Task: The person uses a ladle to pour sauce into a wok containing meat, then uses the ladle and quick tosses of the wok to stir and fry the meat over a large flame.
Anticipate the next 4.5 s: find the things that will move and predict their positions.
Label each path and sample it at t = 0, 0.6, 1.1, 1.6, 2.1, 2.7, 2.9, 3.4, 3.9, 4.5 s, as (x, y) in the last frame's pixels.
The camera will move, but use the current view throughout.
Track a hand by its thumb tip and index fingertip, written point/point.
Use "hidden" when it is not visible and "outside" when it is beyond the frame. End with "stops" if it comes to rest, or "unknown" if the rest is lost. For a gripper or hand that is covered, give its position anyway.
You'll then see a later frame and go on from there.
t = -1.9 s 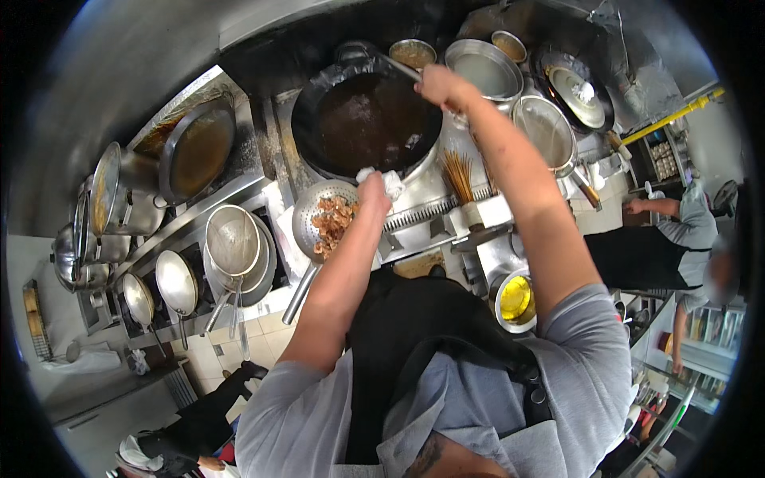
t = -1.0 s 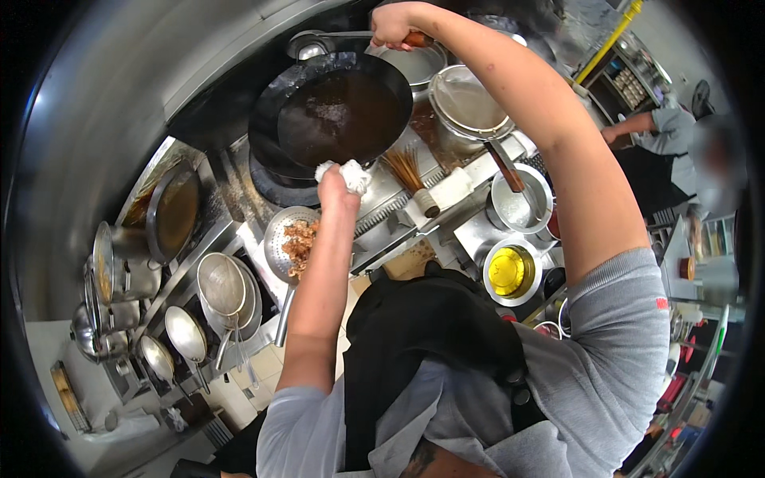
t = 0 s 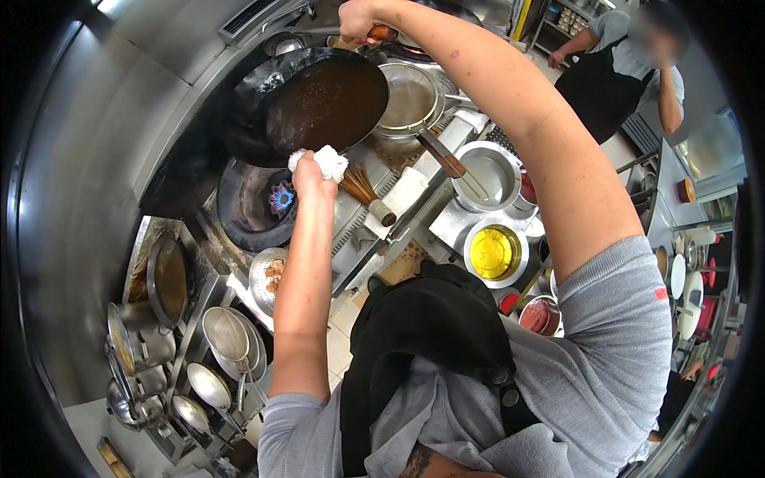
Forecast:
large black wok: (306, 108) (308, 105) (311, 104) (305, 101) (303, 96) (301, 92) (304, 90) (303, 83) (305, 70) (298, 38)
steel ladle with wooden handle: (326, 31) (336, 30) (339, 29) (336, 30) (337, 27) (335, 23) (338, 22) (342, 20) (351, 23) (350, 13)
white cloth: (324, 163) (322, 162) (324, 161) (321, 159) (319, 157) (318, 152) (319, 151) (319, 146) (324, 136) (310, 119)
left hand: (306, 149)/(314, 145) (310, 147)/(315, 145) (311, 146)/(315, 143) (309, 145)/(313, 143) (304, 143)/(309, 140) (306, 136)/(308, 136) (309, 136)/(310, 135) (309, 133)/(309, 130) (314, 124)/(310, 121) (318, 119)/(290, 121)
right hand: (354, 39)/(362, 43) (366, 39)/(371, 43) (365, 41)/(372, 46) (355, 45)/(368, 45) (364, 41)/(369, 46) (364, 39)/(366, 45) (365, 39)/(370, 45) (369, 39)/(367, 44) (365, 49)/(368, 54) (335, 39)/(341, 48)

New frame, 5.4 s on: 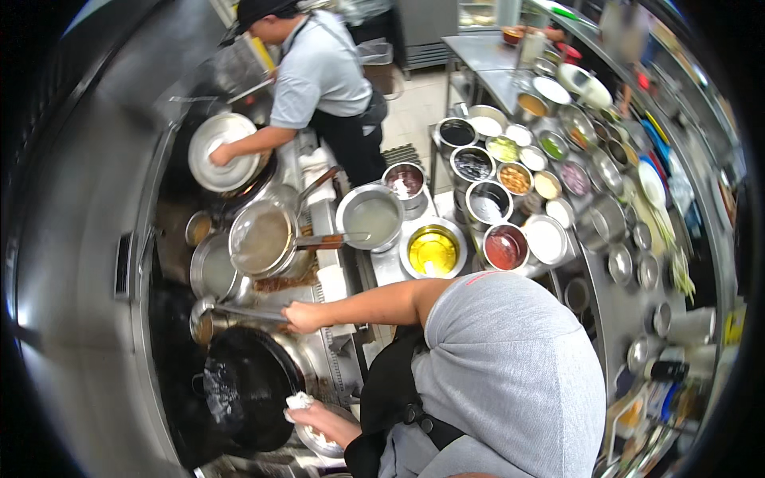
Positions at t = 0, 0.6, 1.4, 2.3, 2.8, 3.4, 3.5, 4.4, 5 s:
large black wok: (249, 392) (248, 374) (248, 375) (248, 375) (248, 375) (248, 375) (248, 375) (248, 375) hidden
steel ladle with wooden handle: (251, 314) (303, 304) (303, 308) (324, 291) (318, 305) (332, 290) (330, 292) (390, 293) (390, 293)
white cloth: (300, 406) (284, 393) (343, 405) (338, 424) (292, 378) (307, 388) (323, 392) (488, 318) (572, 319)
left hand: (284, 407)/(286, 399) (276, 388)/(280, 382) (332, 404)/(334, 400) (324, 431)/(326, 426) (278, 385)/(279, 379) (289, 387)/(297, 375) (304, 387)/(312, 378) (497, 313)/(492, 309) (580, 321)/(575, 314)
right hand: (291, 327)/(292, 319) (336, 320)/(338, 314) (357, 298)/(361, 290) (369, 278)/(368, 270) (361, 289)/(364, 281) (380, 280)/(382, 279) (372, 287)/(370, 286) (603, 321)/(602, 322) (614, 337)/(618, 333)

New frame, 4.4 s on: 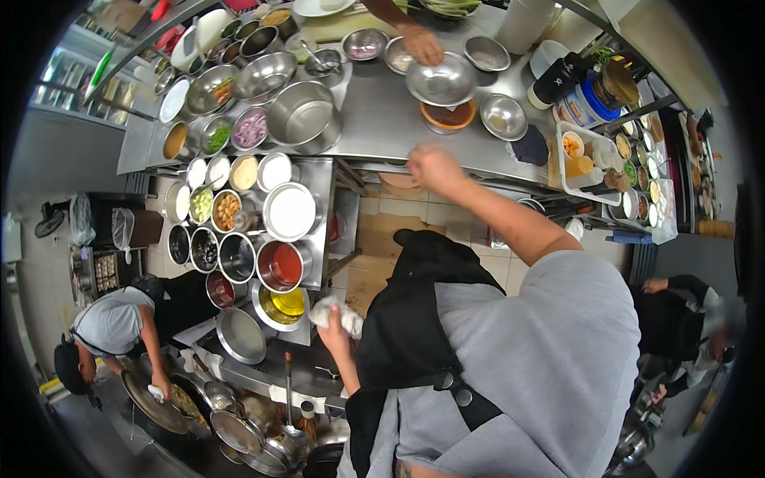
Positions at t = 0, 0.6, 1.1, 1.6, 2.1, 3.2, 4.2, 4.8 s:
white cloth: (336, 315) (385, 212) (400, 186) (424, 145) (430, 140) (428, 138) (366, 241) (385, 396)
round orange plastic lid: (448, 114) (445, 104) (446, 104) (445, 103) (445, 103) (448, 97) (485, 99) hidden
left hand: (333, 307)/(332, 303) (392, 203)/(384, 202) (408, 178)/(399, 176) (433, 132)/(424, 132) (435, 132)/(426, 130) (432, 133)/(423, 135) (373, 223)/(368, 219) (375, 400)/(369, 394)
right hand: (413, 165)/(415, 163) (453, 139)/(451, 130) (454, 138)/(453, 130) (453, 134)/(454, 128) (453, 134)/(453, 129) (457, 122)/(458, 116) (509, 92)/(511, 92) (287, 367)/(277, 363)

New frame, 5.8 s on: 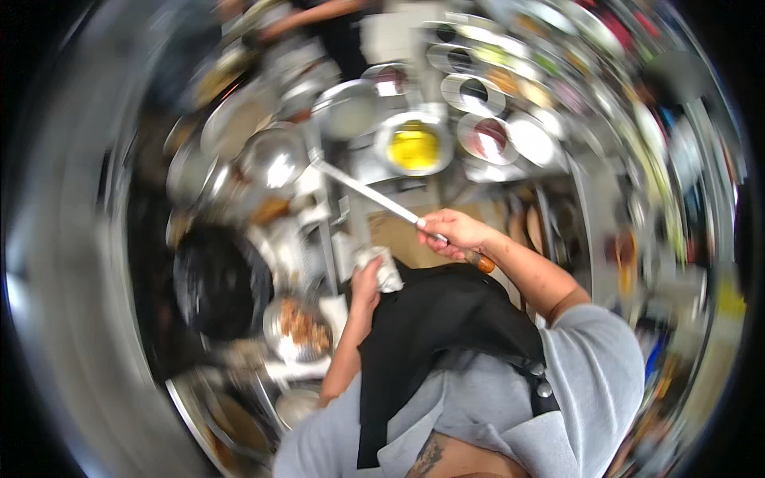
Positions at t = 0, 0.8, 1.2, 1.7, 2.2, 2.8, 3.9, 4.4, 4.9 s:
steel ladle with wooden handle: (368, 194) (607, 287) (602, 290) (616, 295) (602, 289) (608, 291) stops
white cloth: (380, 268) (515, 247) (516, 249) (516, 251) (514, 251) (517, 254) stops
left hand: (379, 259)/(379, 251) (522, 243)/(521, 237) (523, 248)/(520, 241) (525, 248)/(522, 240) (523, 249)/(519, 241) (526, 253)/(523, 245) (527, 256)/(523, 249) stops
right hand: (421, 225)/(427, 242) (592, 314)/(584, 322) (593, 312)/(579, 322) (603, 317)/(590, 327) (590, 312)/(576, 322) (594, 314)/(580, 324) (596, 316)/(582, 326) (602, 316)/(589, 323) (608, 319)/(601, 324)

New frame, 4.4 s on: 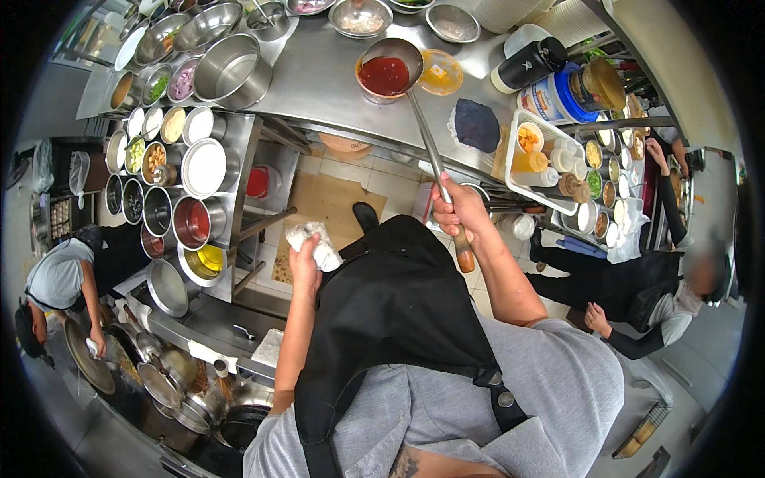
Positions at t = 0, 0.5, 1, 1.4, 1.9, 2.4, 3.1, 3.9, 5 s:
steel ladle with wooden handle: (428, 139) (431, 137) (432, 142) (360, 185) (234, 349) (241, 436) (245, 433) (239, 425) (245, 435)
white cloth: (314, 245) (314, 245) (310, 250) (306, 279) (318, 360) (380, 391) (355, 394) (296, 438) (367, 388)
perforated steel skimmer: hidden hidden hidden (315, 411) (315, 411) (315, 411) (319, 437) (278, 462) (323, 415)
fried meat pieces: hidden hidden hidden (316, 409) (316, 409) (316, 409) (320, 435) (279, 457) (271, 446)
left hand: (314, 236)/(311, 227) (314, 236)/(312, 228) (309, 243)/(308, 235) (302, 273)/(302, 267) (312, 360)/(309, 356) (372, 396)/(373, 387) (347, 398)/(349, 393) (291, 440)/(295, 436) (360, 392)/(359, 386)
right hand: (446, 174)/(440, 198) (456, 168)/(449, 191) (478, 172)/(471, 198) (436, 194)/(445, 229) (237, 321)/(256, 342) (230, 423)/(237, 424) (241, 423)/(240, 412) (241, 419)/(239, 411) (239, 422)/(235, 409)

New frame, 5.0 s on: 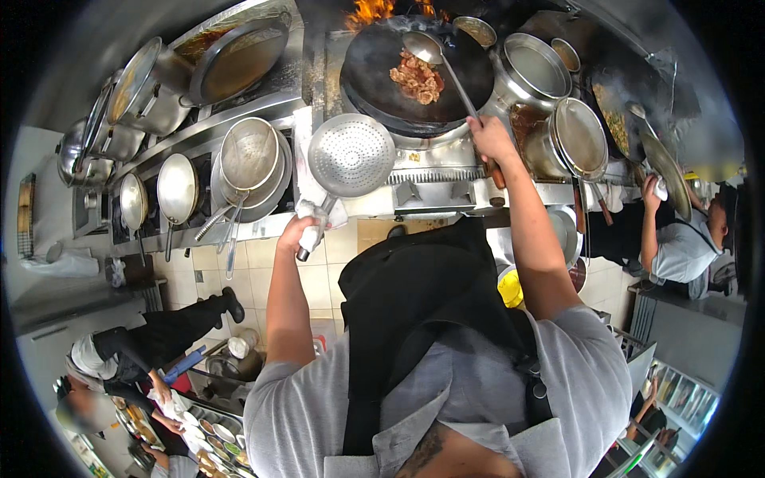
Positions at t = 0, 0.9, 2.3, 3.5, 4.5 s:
large black wok: (417, 72) (424, 72) (426, 102) (425, 75) (425, 75)
steel ladle with wooden handle: (460, 93) (499, 124) (483, 133) (475, 102) (474, 92)
white cloth: (311, 223) (428, 129) (420, 183) (407, 157) (377, 214)
fried meat pieces: (417, 79) (427, 69) (434, 73) (437, 78) (432, 74)
left hand: (317, 220)/(320, 214) (424, 112)/(433, 114) (416, 162)/(421, 159) (399, 139)/(409, 141) (375, 203)/(379, 203)
right hand: (471, 121)/(479, 137) (529, 165)/(537, 159) (500, 172)/(506, 171) (480, 130)/(477, 132) (483, 125)/(484, 126)

